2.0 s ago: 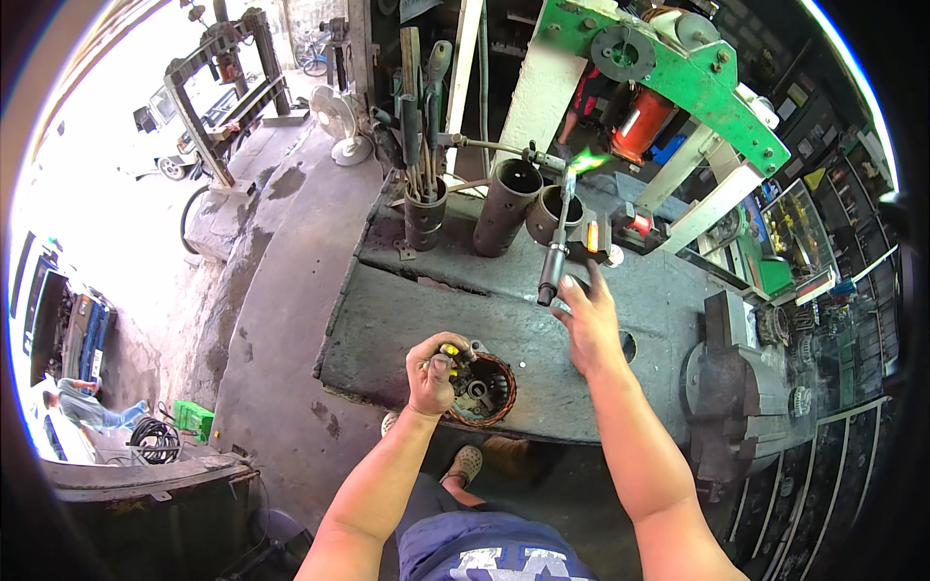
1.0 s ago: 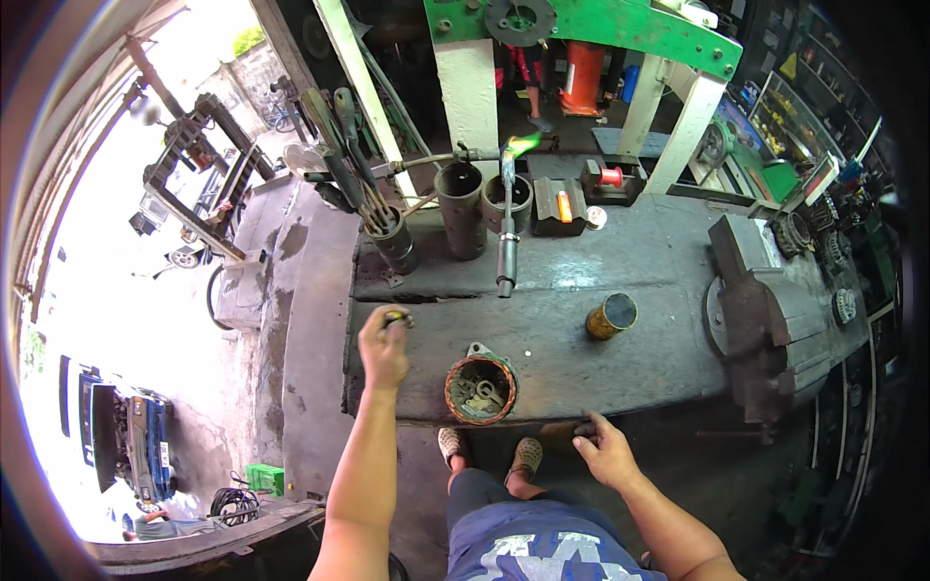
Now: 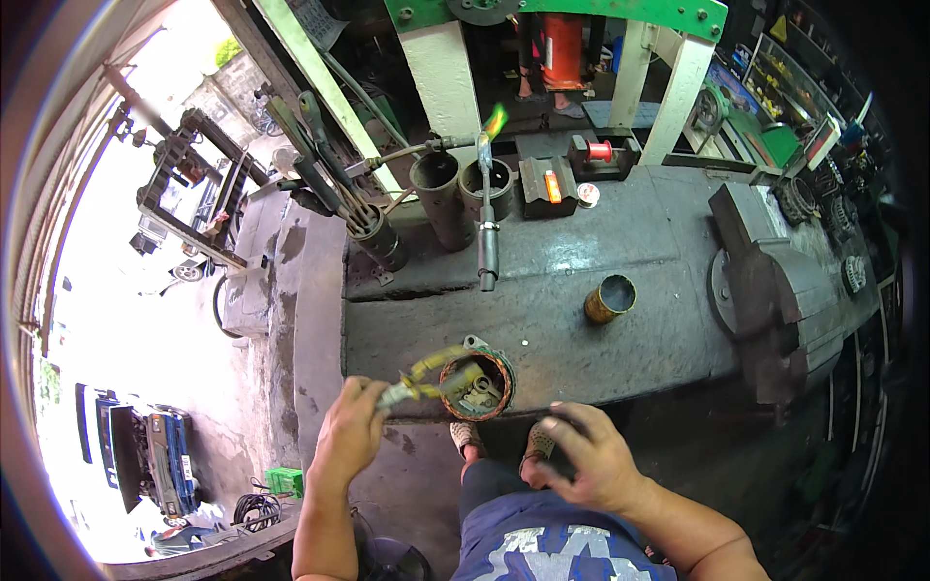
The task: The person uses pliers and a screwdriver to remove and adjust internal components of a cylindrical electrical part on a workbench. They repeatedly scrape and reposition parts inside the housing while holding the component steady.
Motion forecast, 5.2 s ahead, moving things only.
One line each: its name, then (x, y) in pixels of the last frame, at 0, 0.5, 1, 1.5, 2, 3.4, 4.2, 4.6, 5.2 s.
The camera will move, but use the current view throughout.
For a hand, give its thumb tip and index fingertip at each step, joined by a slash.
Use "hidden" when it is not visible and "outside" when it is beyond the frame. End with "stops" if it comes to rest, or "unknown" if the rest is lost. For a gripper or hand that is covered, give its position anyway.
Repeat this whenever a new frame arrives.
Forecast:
yellow-handled long-nose pliers: (416, 383) (603, 421) (567, 417) (525, 388) (516, 389) stops
round alternator housing with copper windings: (475, 383) (475, 383) (502, 378) (494, 386) (495, 391) (501, 390) stops
left hand: (384, 409)/(385, 386) (469, 433)/(422, 374) (497, 421)/(463, 351) (483, 431)/(458, 353) (484, 433)/(460, 357) (490, 434)/(469, 356) stops
right hand: (540, 468)/(543, 415) (586, 451)/(591, 419) (578, 456)/(592, 423) (536, 403)/(546, 396) (529, 404)/(537, 398) (540, 424)/(544, 417) (538, 415)/(541, 411) (535, 417)/(538, 393) (540, 427)/(545, 402)

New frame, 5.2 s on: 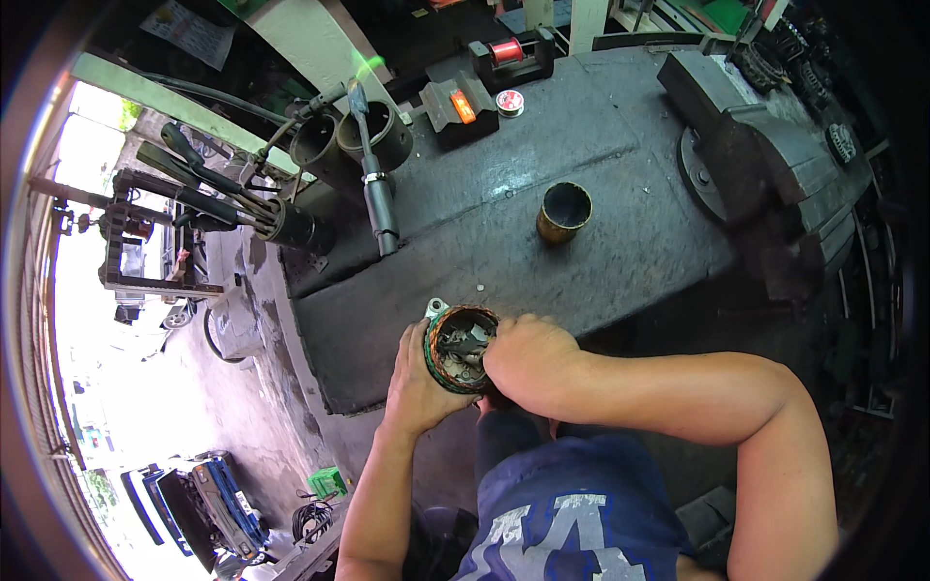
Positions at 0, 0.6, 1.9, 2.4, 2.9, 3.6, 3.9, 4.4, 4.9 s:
yellow-handled long-nose pliers: (475, 347) (475, 347) (458, 370) (458, 374) (458, 380) (471, 379) (461, 376) (482, 376) (553, 289)
left hand: (475, 394)/(427, 317) (477, 393)/(427, 318) (471, 398)/(408, 330) (473, 397)/(413, 330) (479, 391)/(411, 330) (474, 383)/(414, 332) stops
right hand: (518, 382)/(518, 352) (517, 379)/(515, 362) (492, 406)/(502, 381) (497, 395)/(502, 372) (499, 397)/(501, 376) (496, 403)/(493, 370) (496, 409)/(494, 379) (492, 399)/(489, 367) (552, 340)/(566, 316)

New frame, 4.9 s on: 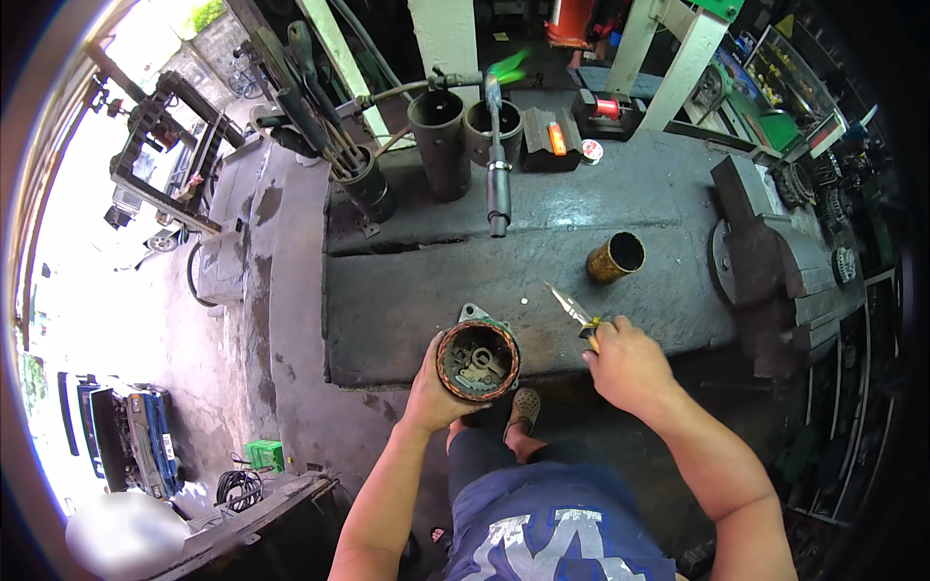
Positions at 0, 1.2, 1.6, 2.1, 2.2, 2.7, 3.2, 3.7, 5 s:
yellow-handled long-nose pliers: (584, 321) (561, 325) (561, 325) (561, 325) (561, 325) (561, 325) (561, 325) (561, 325) hidden
round alternator housing with copper windings: (477, 359) (487, 355) (496, 340) (497, 339) (491, 347) (491, 352) (493, 350) (493, 353) hidden
left hand: (490, 403)/(444, 331) (524, 388)/(477, 330) (519, 378)/(454, 325) (522, 378)/(460, 322) (516, 384)/(460, 325) (511, 388)/(451, 335) (512, 390)/(452, 336) (510, 391)/(455, 334) (550, 362)/(571, 294)
right hand: (582, 362)/(598, 344) (650, 278)/(638, 242) (520, 364)/(492, 342) (518, 349)/(491, 329) (513, 354)/(486, 336) (509, 370)/(500, 359) (511, 365)/(510, 356) (509, 368)/(509, 358) (647, 420)/(636, 407)

